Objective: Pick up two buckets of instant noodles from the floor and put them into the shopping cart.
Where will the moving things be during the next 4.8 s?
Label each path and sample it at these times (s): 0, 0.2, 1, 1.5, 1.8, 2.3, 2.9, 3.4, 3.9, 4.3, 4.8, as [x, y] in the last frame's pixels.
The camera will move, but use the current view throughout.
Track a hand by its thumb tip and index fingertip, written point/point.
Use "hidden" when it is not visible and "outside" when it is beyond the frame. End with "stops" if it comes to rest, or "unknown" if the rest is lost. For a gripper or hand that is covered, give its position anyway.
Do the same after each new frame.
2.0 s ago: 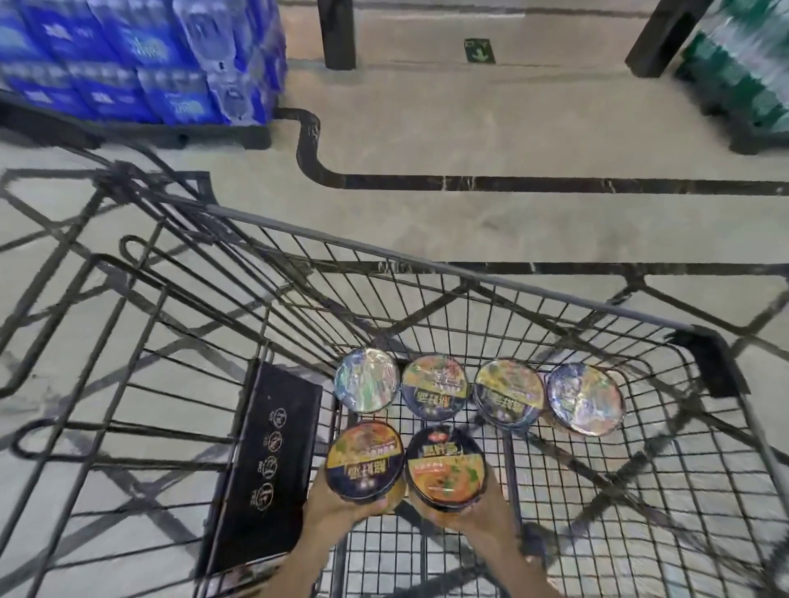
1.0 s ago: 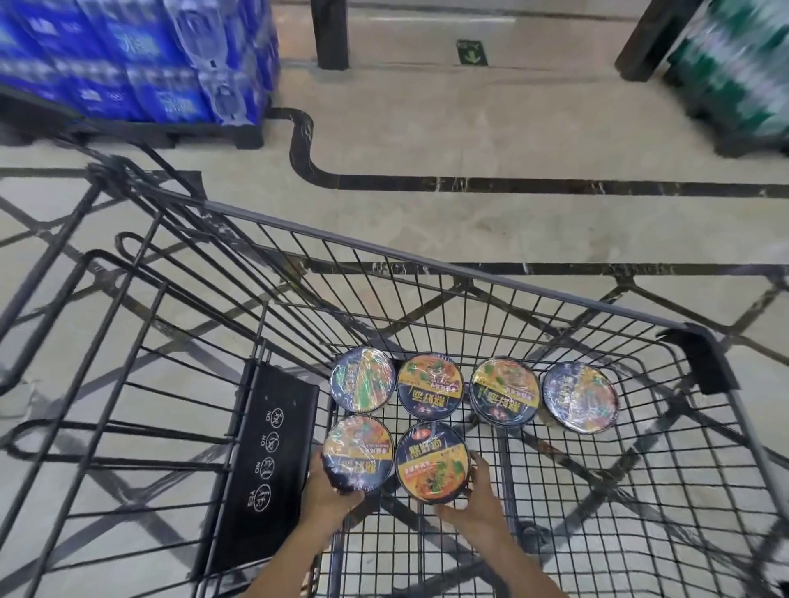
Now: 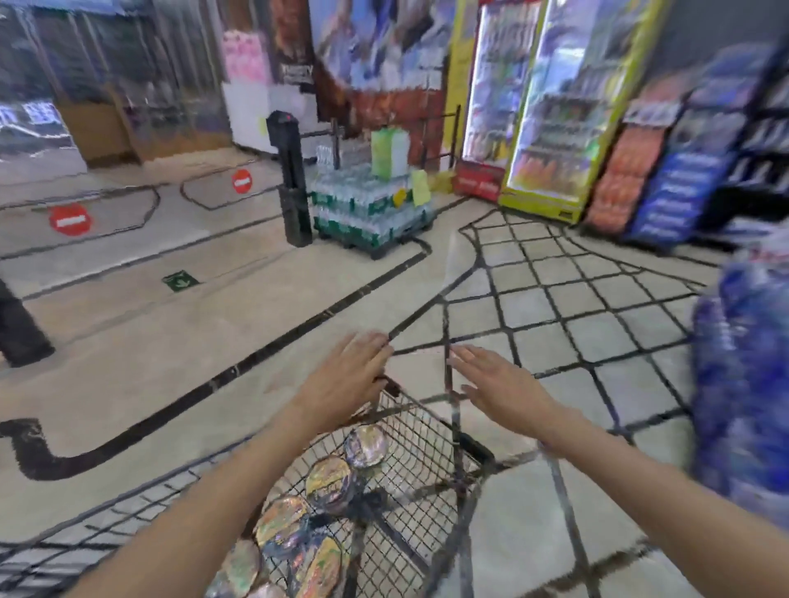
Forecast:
left hand: [381, 385]/[382, 349] [547, 399]/[540, 366] unknown
right hand: [463, 386]/[451, 358] [659, 461]/[648, 421] unknown

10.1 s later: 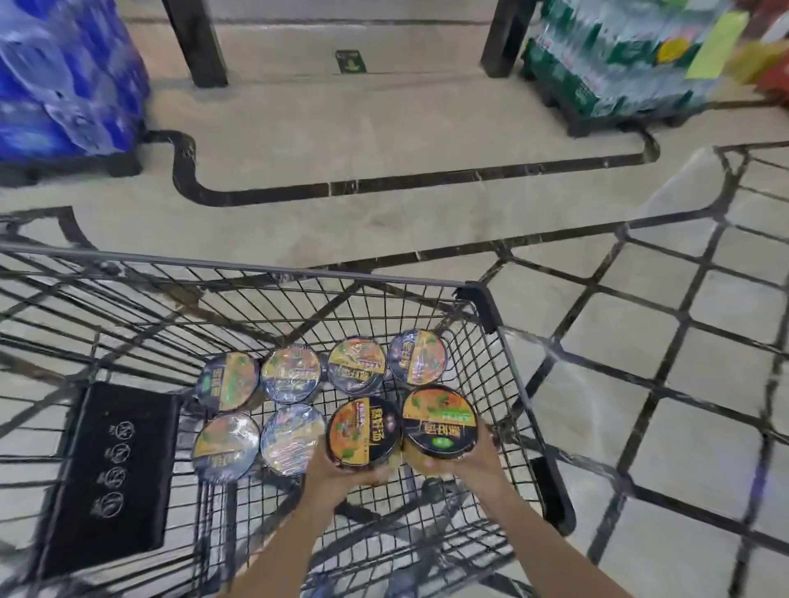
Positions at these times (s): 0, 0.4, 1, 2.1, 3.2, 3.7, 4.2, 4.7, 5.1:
yellow instant noodle bucket with dark lid: [364, 436] [370, 430] [369, 429] [357, 538] hidden hidden hidden hidden hidden
yellow instant noodle bucket with green-marked lid: [438, 428] [435, 422] [434, 422] [461, 523] hidden hidden hidden hidden hidden
left hand: [397, 479]/[353, 433] [395, 479]/[336, 441] [381, 473]/[351, 439] [505, 289]/[526, 220] unknown
right hand: [418, 470]/[451, 423] [425, 471]/[452, 426] [427, 466]/[451, 423] [686, 422]/[660, 342] unknown

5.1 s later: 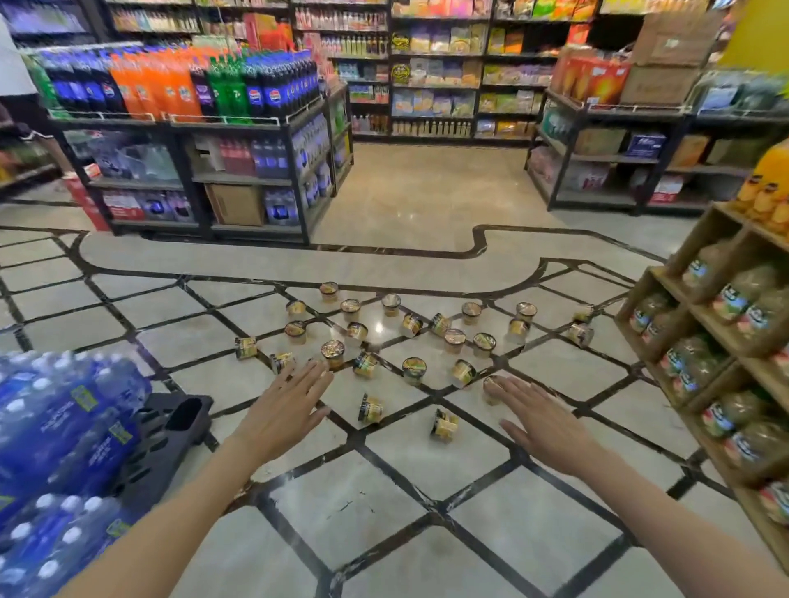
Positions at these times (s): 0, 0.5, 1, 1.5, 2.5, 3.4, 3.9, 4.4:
yellow instant noodle bucket with dark lid: [370, 408] [370, 408] [370, 408] [371, 408] [271, 290] hidden hidden hidden
yellow instant noodle bucket with dark lid: [444, 425] [444, 425] [444, 425] [437, 423] [346, 279] outside hidden hidden
left hand: [332, 397]/[314, 395] [350, 319]/[337, 317] [372, 376]/[369, 388] [376, 399]/[372, 412] [283, 284]/[268, 296] unknown
right hand: [507, 418]/[492, 374] [471, 356]/[475, 328] [436, 399]/[447, 376] [431, 431]/[439, 405] [334, 276]/[344, 277] outside unknown

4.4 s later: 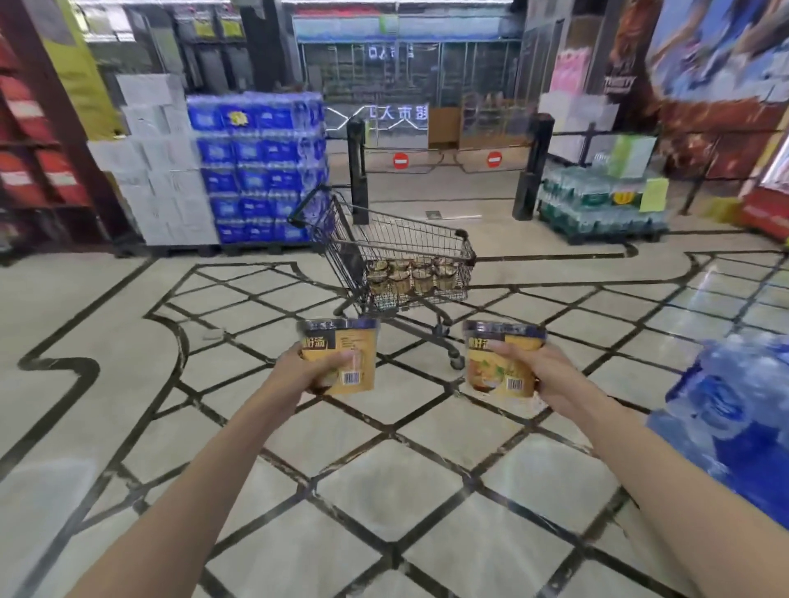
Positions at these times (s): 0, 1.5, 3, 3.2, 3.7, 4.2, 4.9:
yellow instant noodle bucket with dark lid: [339, 355] [369, 192] [378, 287] [376, 291] [374, 286] [375, 235] hidden
yellow instant noodle bucket with dark lid: [503, 359] [406, 202] [399, 280] [397, 280] [395, 279] [395, 279] hidden
left hand: [354, 359]/[345, 349] [374, 201]/[365, 207] [378, 294]/[372, 290] [373, 298]/[368, 293] [369, 294]/[367, 290] [390, 215]/[395, 208] [462, 187]/[473, 186]
right hand: [486, 346]/[492, 337] [401, 199]/[410, 206] [401, 290]/[408, 291] [403, 291]/[406, 289] [404, 284]/[410, 286] [415, 221]/[407, 217] [473, 203]/[482, 196]

